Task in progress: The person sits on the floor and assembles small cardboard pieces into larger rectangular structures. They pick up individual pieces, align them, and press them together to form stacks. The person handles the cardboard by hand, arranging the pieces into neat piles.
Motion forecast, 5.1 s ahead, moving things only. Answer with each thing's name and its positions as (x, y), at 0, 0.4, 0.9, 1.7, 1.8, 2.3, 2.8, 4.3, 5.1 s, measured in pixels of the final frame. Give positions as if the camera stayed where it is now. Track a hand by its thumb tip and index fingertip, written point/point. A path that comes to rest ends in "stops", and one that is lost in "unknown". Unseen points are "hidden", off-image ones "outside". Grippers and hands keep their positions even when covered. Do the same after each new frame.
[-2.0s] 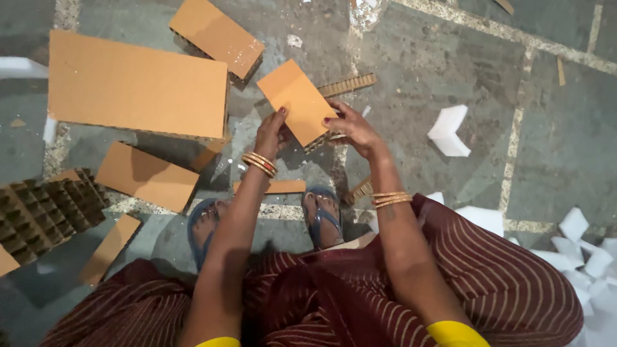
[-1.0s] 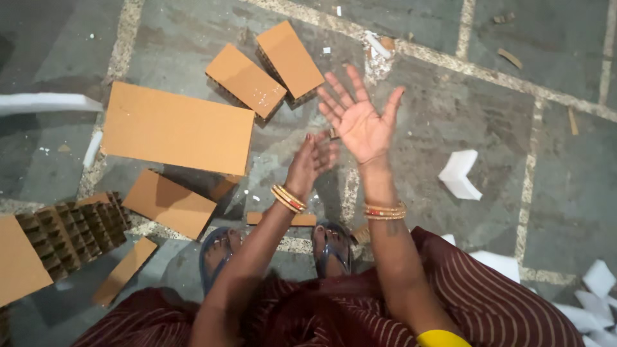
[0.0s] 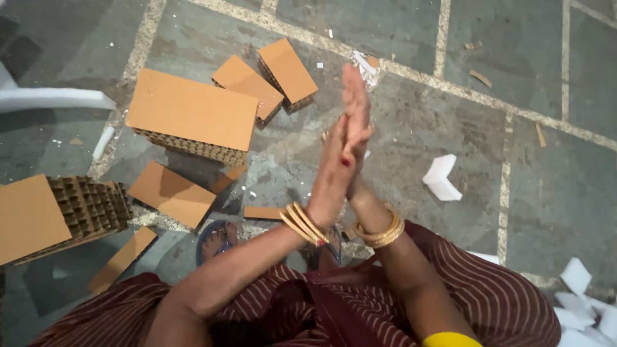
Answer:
small honeycomb cardboard block: (172, 195) (172, 195) (172, 195) (172, 195) (172, 195) (172, 195) (172, 195) (166, 190) (179, 182)
left hand: (349, 154)/(340, 114) (345, 112)/(334, 53) (426, 202)/(413, 134) (327, 101)/(336, 78) (333, 107)/(338, 80) (333, 111)/(334, 93) (205, 46)/(205, 38) (189, 187)/(172, 187) (158, 178)/(168, 179)
right hand: (360, 149)/(359, 77) (364, 165)/(315, 120) (444, 107)/(390, 56) (442, 123)/(359, 67) (444, 120)/(357, 69) (430, 123)/(345, 76) (314, 115)/(313, 102) (200, 185)/(206, 166) (227, 162)/(218, 168)

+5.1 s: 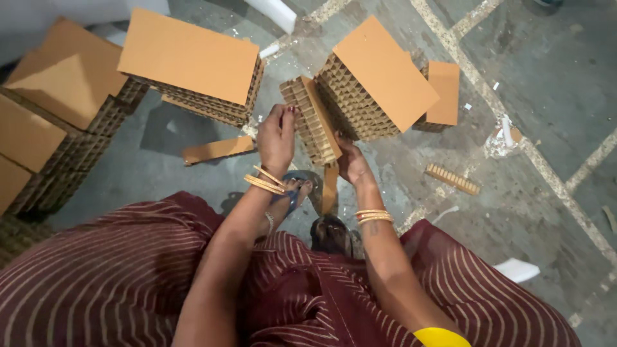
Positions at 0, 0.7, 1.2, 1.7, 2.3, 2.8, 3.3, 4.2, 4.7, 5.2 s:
small honeycomb cardboard block: (311, 120) (327, 97) (46, 179) (150, 141) (98, 106) (57, 84) (54, 87) (36, 84) stops
small honeycomb cardboard block: (190, 57) (190, 57) (190, 57) (190, 57) (190, 57) (190, 57) (190, 57) (189, 60) (84, 54) (81, 36)
left hand: (289, 108)/(292, 113) (350, 122)/(318, 80) (157, 223)/outside (163, 159)/(146, 137) (126, 131)/(93, 121) (155, 140)/(112, 133) (156, 145)/(110, 139) (206, 127)/(177, 96) (106, 96)/(50, 79) (102, 114)/(97, 103)
right hand: (338, 132)/(323, 132) (355, 111)/(340, 92) (296, 70)/(274, 43) (222, 129)/(225, 110) (170, 122)/(172, 103) (133, 102)/(138, 86) (123, 106)/(130, 87) (251, 117)/(224, 31) (158, 113)/(122, 35) (120, 81)/(104, 23)

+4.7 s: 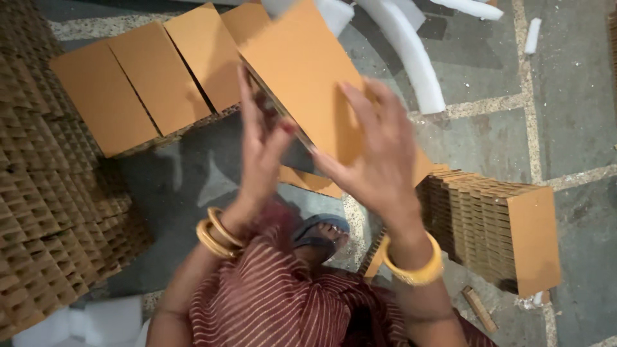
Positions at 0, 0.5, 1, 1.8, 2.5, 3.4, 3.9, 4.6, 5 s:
small honeycomb cardboard block: (307, 87) (267, 29) (260, 32) (256, 38) stops
small honeycomb cardboard block: (418, 166) (418, 166) (418, 166) (418, 166) (418, 166) (308, 94) (123, 88) (88, 96) (85, 96)
left hand: (291, 123)/(241, 71) (232, 96)/(225, 77) (234, 105)/(230, 88) (235, 110)/(232, 94) (243, 113)/(242, 98) (300, 148)/(270, 103) (136, 135)/(95, 96) (100, 136)/(69, 105) (98, 128)/(67, 100)
right hand: (317, 156)/(346, 87) (265, 76)/(291, 26) (254, 75)/(277, 33) (278, 74)/(289, 41) (265, 120)/(276, 77) (302, 151)/(337, 91) (189, 138)/(172, 92) (171, 147)/(140, 108) (179, 146)/(141, 106)

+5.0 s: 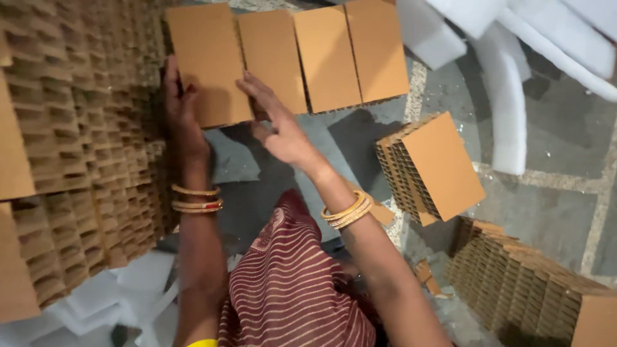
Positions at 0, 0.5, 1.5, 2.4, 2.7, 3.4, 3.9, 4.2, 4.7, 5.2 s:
small honeycomb cardboard block: (443, 166) (443, 166) (443, 166) (435, 153) (442, 154) (281, 65) stops
left hand: (191, 90)/(173, 56) (201, 84)/(180, 55) (198, 88)/(182, 55) (265, 123)/(259, 101) (260, 119)/(220, 79) (223, 133)/(216, 85) (228, 123)/(193, 70) (239, 123)/(200, 73) (228, 124)/(201, 73) (215, 124)/(203, 77)
right hand: (256, 128)/(240, 82) (266, 128)/(248, 80) (253, 118)/(252, 82) (424, 198)/(462, 145) (424, 188)/(467, 146) (266, 91)/(307, 46) (278, 97)/(305, 49) (280, 96)/(305, 49) (286, 120)/(299, 58) (284, 118)/(300, 56)

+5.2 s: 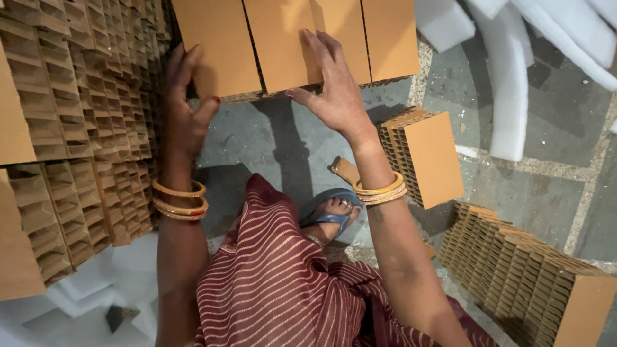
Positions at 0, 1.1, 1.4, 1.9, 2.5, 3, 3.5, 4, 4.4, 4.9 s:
small honeycomb cardboard block: (433, 159) (433, 159) (433, 159) (433, 159) (433, 159) (430, 152) (374, 52) (345, 45) stops
left hand: (215, 99)/(203, 47) (206, 101)/(206, 52) (214, 75)/(167, 35) (214, 64)/(177, 23) (206, 65)/(172, 32) (201, 58)/(165, 33) (202, 64)/(170, 38) (205, 69)/(177, 43) (203, 68)/(180, 41) (204, 66)/(176, 37)
right hand: (287, 97)/(306, 30) (289, 95)/(305, 30) (290, 95)/(307, 30) (292, 89)/(313, 30) (352, 124)/(388, 75) (410, 178)/(447, 135) (344, 62)/(391, 14) (332, 39)/(366, 3) (344, 92)/(363, 41) (345, 84)/(368, 36)

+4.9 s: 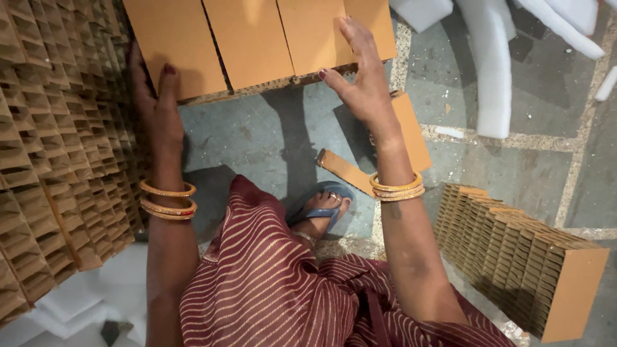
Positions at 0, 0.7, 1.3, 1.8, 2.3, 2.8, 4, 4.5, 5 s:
small honeycomb cardboard block: (409, 131) (409, 131) (394, 130) (410, 128) (388, 37) (374, 32) (378, 26) stops
small honeycomb cardboard block: hidden hidden hidden (391, 126) (391, 126) (391, 126) (435, 107) (200, 49) (173, 43)
left hand: (171, 66)/(138, 38) (255, 83)/(263, 62) (232, 93)/(226, 65) (235, 96)/(226, 68) (329, 134)/(336, 104) (319, 137)/(324, 109) (348, 158)/(346, 102) (184, 76)/(142, 33) (144, 56)/(128, 27)
right hand: (322, 74)/(341, 22) (323, 73)/(341, 22) (371, 138)/(404, 89) (397, 157)/(432, 120) (361, 42)/(407, 2) (348, 26)/(380, 5) (408, 149)/(439, 114) (237, 105)/(246, 41) (235, 76)/(214, 35)

